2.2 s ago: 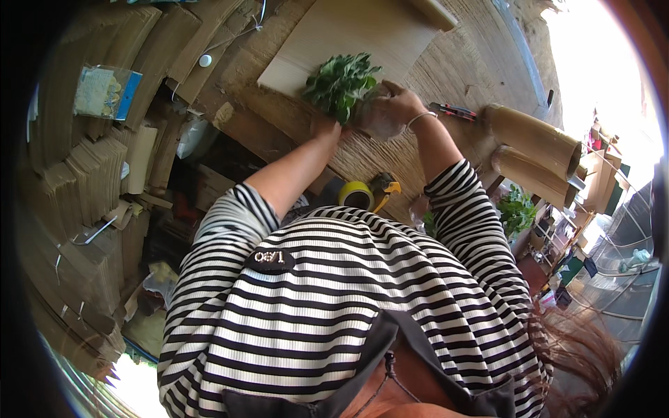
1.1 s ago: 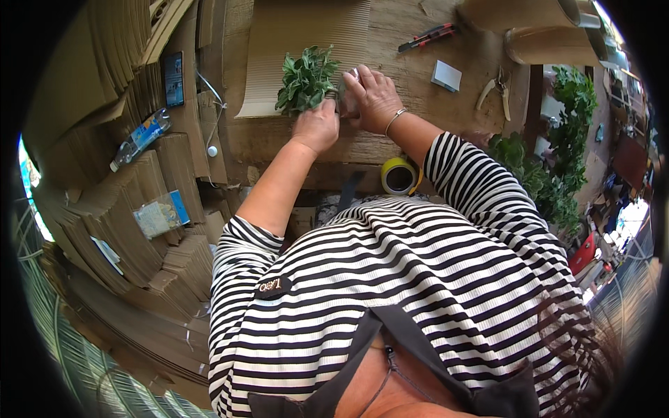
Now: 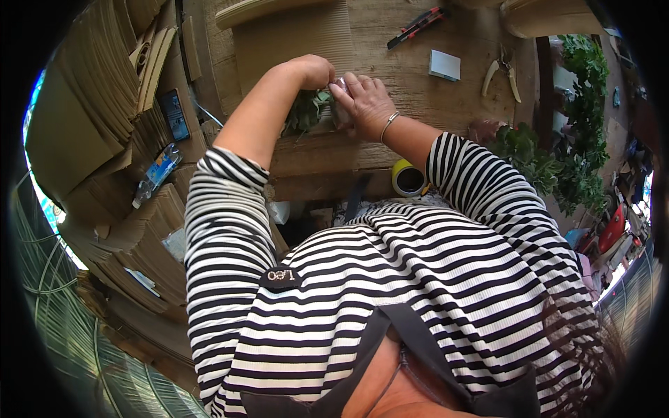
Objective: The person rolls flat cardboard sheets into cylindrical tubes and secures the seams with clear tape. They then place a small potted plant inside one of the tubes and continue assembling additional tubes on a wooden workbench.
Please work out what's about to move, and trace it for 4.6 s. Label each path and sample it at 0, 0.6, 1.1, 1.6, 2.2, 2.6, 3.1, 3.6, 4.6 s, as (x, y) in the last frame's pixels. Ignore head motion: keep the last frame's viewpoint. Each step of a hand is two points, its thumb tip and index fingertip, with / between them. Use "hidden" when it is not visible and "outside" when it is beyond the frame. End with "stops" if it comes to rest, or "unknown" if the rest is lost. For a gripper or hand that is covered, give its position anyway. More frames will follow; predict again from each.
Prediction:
small leafy plant in plastic-wrapped pot: (317, 107) (312, 98) (314, 63) (339, 59) (329, 68) (334, 74) (289, 88) (326, 93) hidden
corrugated cardboard wrapping sheet: (291, 47) (291, 47) (293, 44) (290, 36) (282, 59) (281, 69) (276, 77) (287, 72) (290, 88)
left hand: (326, 84)/(332, 82) (319, 81)/(311, 80) (333, 99)/(345, 75) (336, 76)/(346, 53) (334, 88)/(329, 80) (331, 84)/(327, 82) (335, 93)/(330, 92) (315, 99)/(317, 97) (322, 88)/(319, 65)
right hand: (350, 127)/(331, 85) (351, 114)/(334, 71) (345, 98)/(331, 59) (362, 94)/(357, 47) (367, 96)/(343, 51) (365, 97)/(341, 58) (361, 122)/(345, 74) (362, 120)/(348, 78) (352, 101)/(341, 62)

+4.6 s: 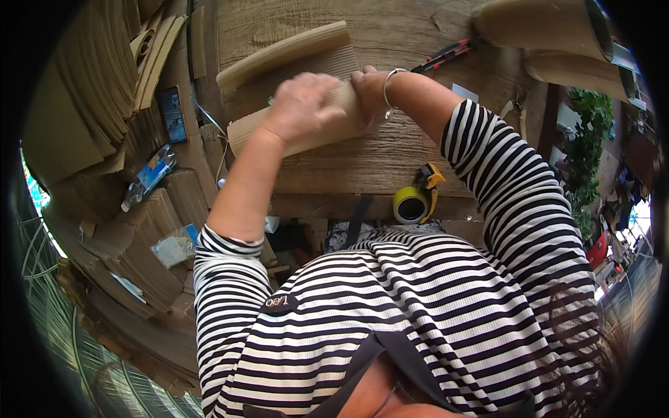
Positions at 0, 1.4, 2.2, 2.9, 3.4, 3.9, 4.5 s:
corrugated cardboard wrapping sheet: (298, 99) (287, 89) (288, 86) (300, 83) (289, 66) (282, 48) (314, 113)
left hand: (338, 110)/(337, 84) (341, 106)/(329, 48) (340, 112)/(326, 53) (332, 81)/(328, 48) (322, 66)/(322, 35) (319, 45)/(311, 12) (359, 121)/(354, 80)
right hand: (366, 127)/(358, 82) (352, 89)/(340, 44) (360, 67)/(379, 47) (352, 81)/(328, 37) (346, 61)/(327, 28) (332, 42)/outside (371, 120)/(360, 80)

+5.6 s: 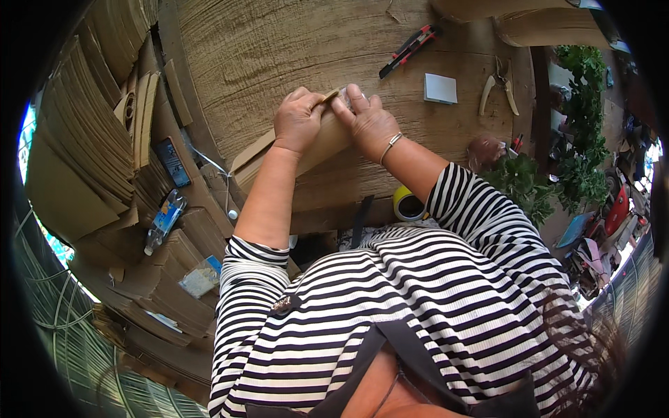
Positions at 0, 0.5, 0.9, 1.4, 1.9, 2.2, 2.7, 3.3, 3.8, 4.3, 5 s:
small leafy plant in plastic-wrapped pot: hidden hidden (340, 88) (332, 75) (362, 104) (367, 108) (364, 103) hidden hidden (363, 107) (367, 108)
corrugated cardboard wrapping sheet: (301, 144) (297, 149) (304, 142) (293, 125) (297, 148) (301, 147) (303, 148) (298, 154) (297, 153) (298, 145) (293, 148)
yellow tape dispenser with tape roll: (411, 204) (411, 204) (411, 204) (414, 198) (413, 187) (414, 185) (398, 157) (355, 139) (362, 139) (391, 187) (399, 200)
left hand: (324, 105)/(325, 101) (335, 120)/(326, 105) (330, 125)/(305, 86) (304, 96)/(305, 77) (348, 135)/(335, 105) (355, 139)/(343, 105) (360, 138)/(352, 109) (357, 133)/(355, 119) (358, 139)/(358, 121) (358, 135)/(349, 99) (358, 141)/(344, 87)
right hand: (357, 128)/(332, 100) (354, 126)/(341, 87) (342, 128)/(359, 79) (405, 200)/(415, 170) (414, 188)/(430, 174) (420, 192)/(435, 173) (408, 150)/(408, 112) (360, 127)/(366, 87) (360, 119)/(372, 86) (398, 191)/(402, 157) (404, 211)/(404, 184)

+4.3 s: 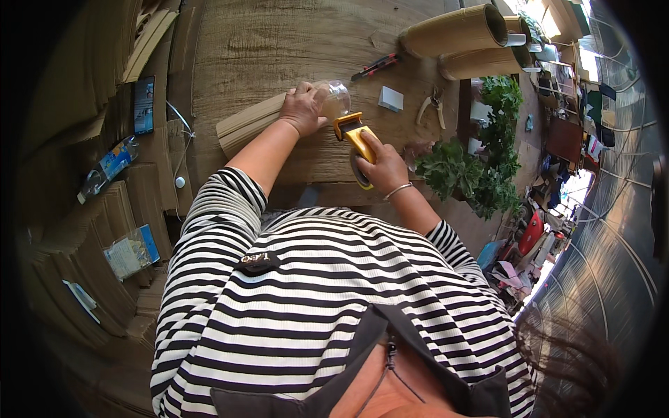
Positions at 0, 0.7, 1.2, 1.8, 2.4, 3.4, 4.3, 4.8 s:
small leafy plant in plastic-wrapped pot: (337, 96) (336, 100) (322, 86) (321, 38) hidden hidden (309, 146) hidden
corrugated cardboard wrapping sheet: (272, 117) (267, 119) (274, 134) (268, 134) (306, 125) (297, 165) (243, 181) (250, 168)
yellow tape dispenser with tape roll: (359, 149) (360, 164) (357, 158) (360, 168) (367, 193) stops
left hand: (324, 120)/(329, 87) (323, 124)/(323, 80) (311, 106)/(303, 83) (267, 48)/(302, 62) (270, 89)/(304, 82) (256, 98)/(278, 100) (304, 168)/(308, 132) (305, 161)/(308, 130)
right hand: (358, 161)/(363, 135) (360, 180)/(361, 158) (354, 156)/(364, 138) (358, 163)/(374, 147) (353, 124)/(335, 93) (324, 162)/(317, 124) (306, 165)/(298, 170) (314, 157)/(310, 122)

